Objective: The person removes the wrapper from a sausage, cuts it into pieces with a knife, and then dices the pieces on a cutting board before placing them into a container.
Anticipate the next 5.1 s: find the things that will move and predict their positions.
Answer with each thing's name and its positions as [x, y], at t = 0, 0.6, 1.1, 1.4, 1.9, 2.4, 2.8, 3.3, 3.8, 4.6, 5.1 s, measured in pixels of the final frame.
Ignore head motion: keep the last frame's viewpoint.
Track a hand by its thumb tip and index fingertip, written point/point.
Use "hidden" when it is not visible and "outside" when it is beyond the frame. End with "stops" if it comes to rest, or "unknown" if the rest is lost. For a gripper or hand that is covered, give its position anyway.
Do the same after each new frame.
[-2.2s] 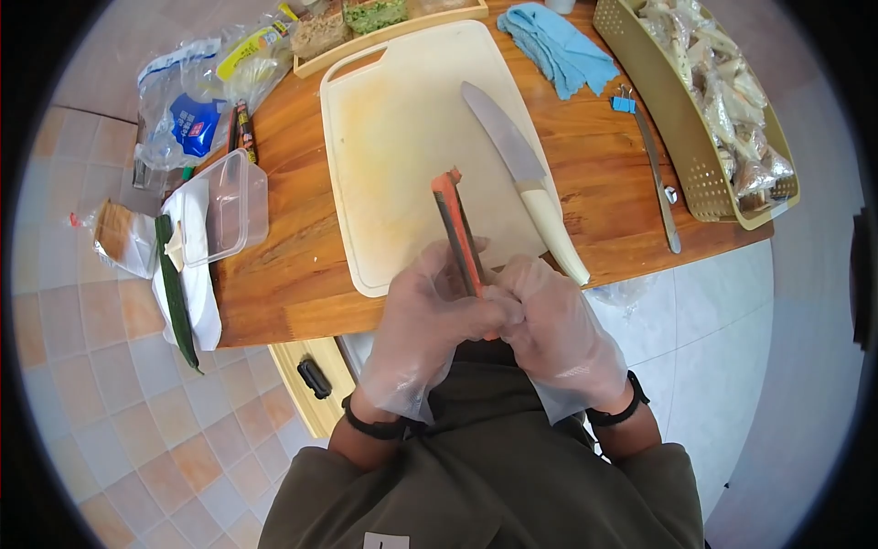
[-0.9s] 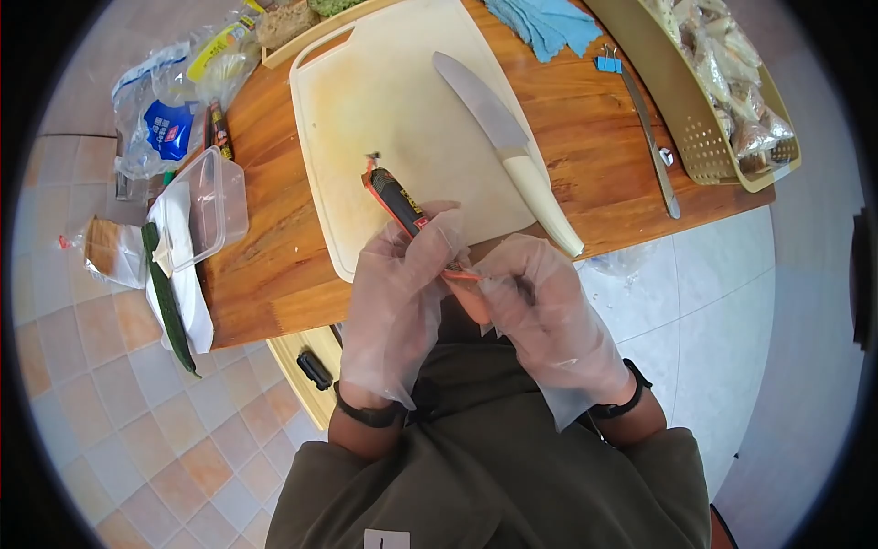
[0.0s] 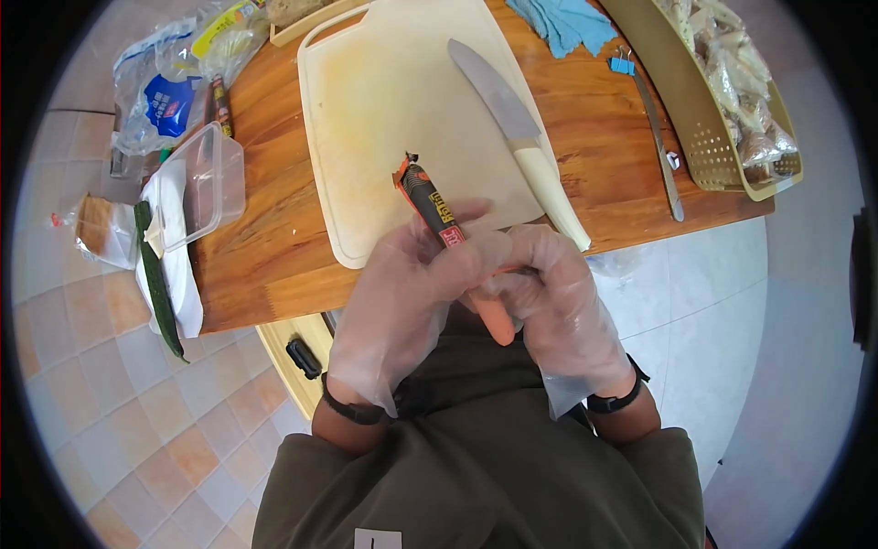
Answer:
long pink sausage: [462, 261] [463, 278] [457, 293] [458, 292] [455, 259] [454, 248] [433, 280] [446, 288] [454, 307] [470, 317] [481, 312]
black and orange sausage wrapper: [438, 215] [454, 237] [452, 217] [455, 213] [473, 200] [475, 190] [440, 203] [441, 243] [444, 262] [466, 256] [469, 253]
left hand: [476, 251]/[477, 212] [460, 215]/[457, 179] [464, 219]/[466, 194] [464, 221]/[463, 188] [467, 286]/[456, 222] [452, 277]/[457, 238] [416, 214]/[427, 180] [445, 181]/[452, 203] [449, 204]/[462, 223] [455, 228]/[473, 233] [508, 308]/[481, 228]
right hand: [483, 280]/[487, 273] [473, 298]/[472, 289] [463, 286]/[462, 276] [464, 278]/[459, 265] [473, 259]/[457, 242] [479, 238]/[469, 226] [454, 272]/[447, 259] [460, 296]/[456, 281] [445, 300]/[454, 284] [459, 268]/[460, 254] [467, 256]/[462, 230]

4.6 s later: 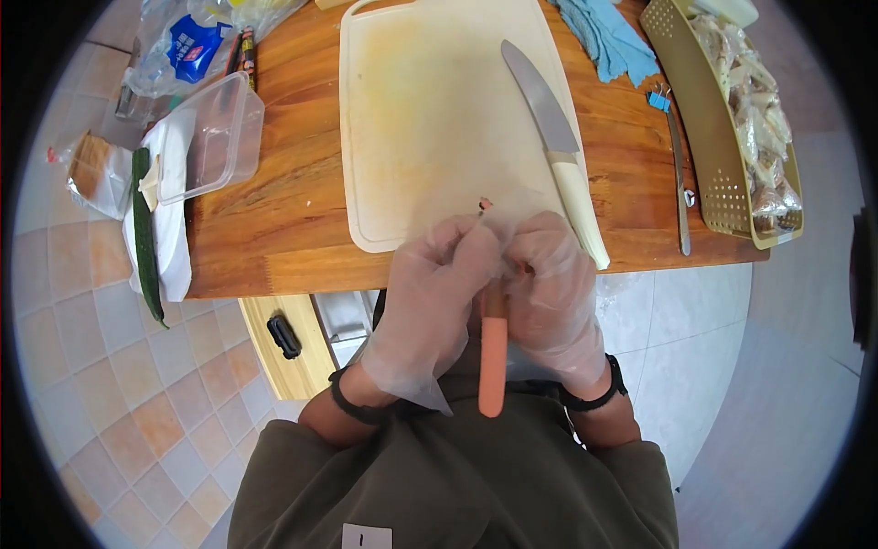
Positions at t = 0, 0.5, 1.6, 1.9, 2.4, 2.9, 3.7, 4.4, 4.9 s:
long pink sausage: [494, 318] [506, 315] [486, 295] [492, 295] [498, 294] [511, 288] [493, 288] [499, 291] [514, 274]
black and orange sausage wrapper: [498, 257] [499, 254] [534, 251] [536, 247] [537, 237] [554, 222] [527, 228] [536, 241] [552, 221]
left hand: [494, 227]/[506, 235] [536, 315]/[514, 231] [518, 307]/[524, 236] [525, 301]/[526, 241] [522, 288]/[518, 247] [522, 279]/[531, 260] [529, 286]/[522, 235] [526, 292]/[530, 237] [528, 266]/[539, 270]
right hand: [486, 268]/[497, 254] [494, 257]/[495, 230] [520, 281]/[544, 263] [527, 264]/[542, 261] [540, 234]/[545, 235] [545, 231]/[564, 227] [552, 270]/[564, 223] [553, 276]/[546, 249] [561, 237]/[561, 229]

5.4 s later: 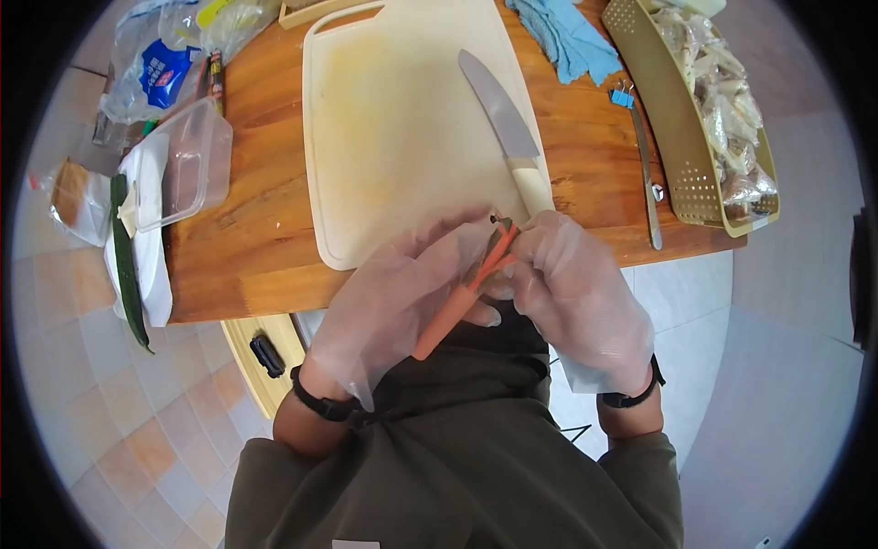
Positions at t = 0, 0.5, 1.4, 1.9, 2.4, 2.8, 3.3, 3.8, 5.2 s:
long pink sausage: [464, 298] [467, 315] [494, 313] [453, 284] [437, 256] [437, 247] [451, 251] [454, 243] [399, 153]
black and orange sausage wrapper: [501, 247] [500, 254] [498, 244] [494, 227] [480, 186] [494, 172] [512, 161] [578, 105] hidden
left hand: [457, 228]/[490, 222] [507, 242]/[506, 234] [486, 249]/[487, 234] [484, 278]/[480, 227] [453, 252]/[455, 201] [462, 239]/[466, 202] [458, 230]/[474, 232] [458, 237]/[464, 232] [384, 181]/[367, 137]
right hand: [514, 271]/[510, 262] [505, 277]/[498, 269] [503, 246]/[511, 248] [523, 231]/[528, 230] [466, 242]/[491, 229] [504, 212]/[503, 203] [536, 179]/[535, 169] [597, 127]/[594, 126] [651, 294]/[638, 307]

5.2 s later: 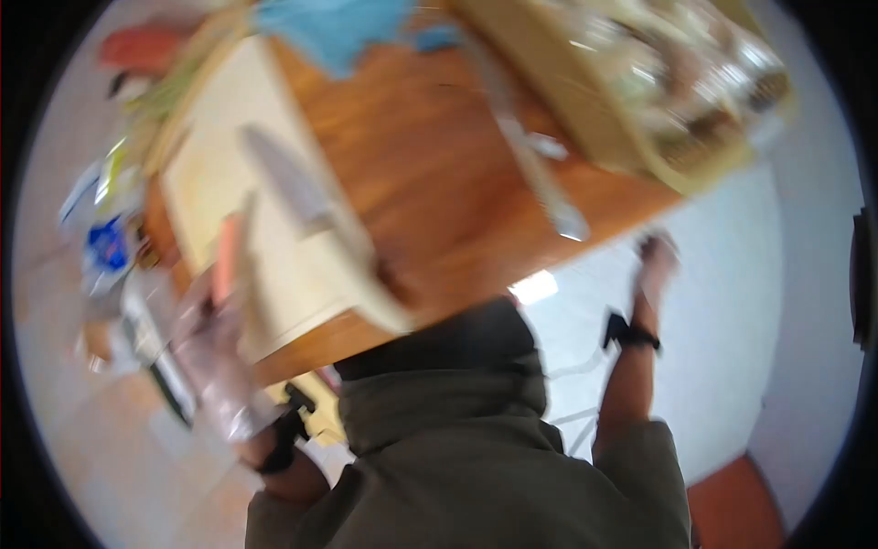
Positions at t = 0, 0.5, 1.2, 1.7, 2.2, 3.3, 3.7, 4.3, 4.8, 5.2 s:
long pink sausage: [224, 274] [240, 264] [251, 265] stops
kitchen knife with cream handle: [321, 224] [321, 224] [257, 268] [253, 287] [267, 282] [259, 271] [268, 272] stops
left hand: [230, 299]/[210, 264] [222, 294]/[200, 268] [228, 323]/[216, 307] [229, 328]/[208, 314] [204, 332]/[182, 309] [237, 332]/[205, 286] [242, 329]/[212, 293] stops
right hand: [659, 236]/[647, 255] [347, 321]/[341, 289] [312, 326]/[281, 260] [283, 332]/[274, 294] [289, 319]/[283, 289] [300, 316]/[260, 258] [315, 315]/[269, 266] [304, 304]/[276, 268] [312, 312]/[276, 267] [304, 312]/[274, 268]

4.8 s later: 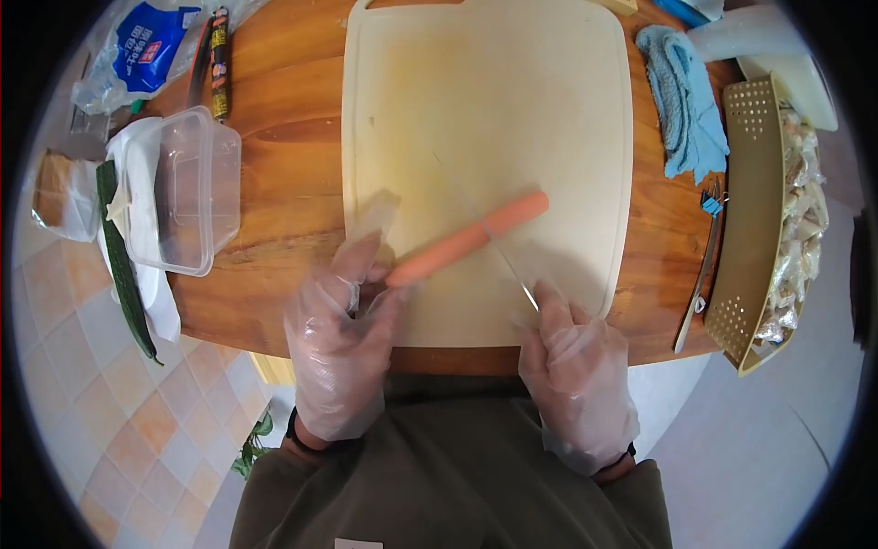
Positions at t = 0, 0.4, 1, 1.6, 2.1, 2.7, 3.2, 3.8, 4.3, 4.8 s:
long pink sausage: [468, 240] [468, 240] [470, 240] [374, 229] [400, 161] [402, 168] stops
kitchen knife with cream handle: [519, 279] [521, 279] [521, 277] [507, 284] [569, 308] [536, 295] [526, 297] [527, 283] [526, 287] [515, 291]
short pink sausage piece: hidden hidden hidden [527, 213] [520, 208] [512, 231] [502, 246] [499, 245] [506, 244] [508, 241]
left hand: [392, 293]/[375, 236] [393, 296]/[374, 238] [400, 294]/[380, 240] [384, 247]/[370, 181] [380, 170]/[372, 135] [504, 289]/[486, 234] [476, 272]/[474, 241] [424, 266]/[425, 262] [482, 268]/[448, 304] [485, 269]/[462, 304]
right hand: [535, 335]/[536, 280] [531, 334]/[537, 282] [528, 337]/[537, 295] [523, 333]/[538, 336] [559, 341]/[570, 302] [528, 349]/[545, 293] [528, 356]/[548, 298] [529, 351]/[545, 288] stops

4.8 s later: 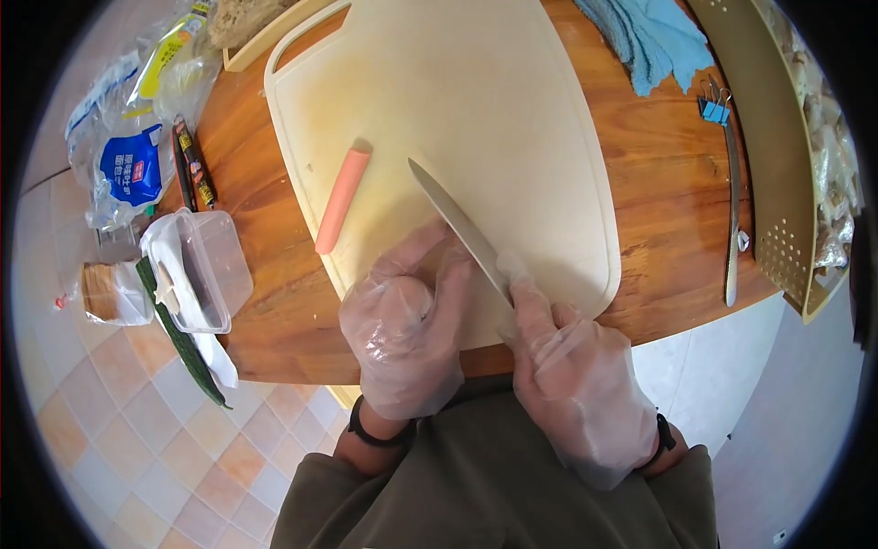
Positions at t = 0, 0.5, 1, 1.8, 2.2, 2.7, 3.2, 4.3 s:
kitchen knife with cream handle: [499, 281] [502, 292] [497, 298] [503, 300] [504, 304] [505, 300] [505, 292] [515, 282]
short pink sausage piece: [465, 234] [470, 231] [469, 231] [471, 232] [471, 231] [472, 229] [472, 224] [475, 214]
left hand: [454, 268]/[435, 310] [453, 265]/[435, 295] [456, 266]/[444, 240] [458, 262]/[441, 223] [458, 263]/[447, 227] [458, 265]/[447, 286] [463, 260]/[434, 303] [481, 260]/[423, 304]
right hand: [534, 340]/[521, 269] [524, 365]/[525, 296] [523, 368]/[524, 299] [528, 367]/[532, 302] [532, 361]/[539, 309] [534, 358]/[536, 307] [533, 347]/[535, 302] [531, 341]/[534, 279]

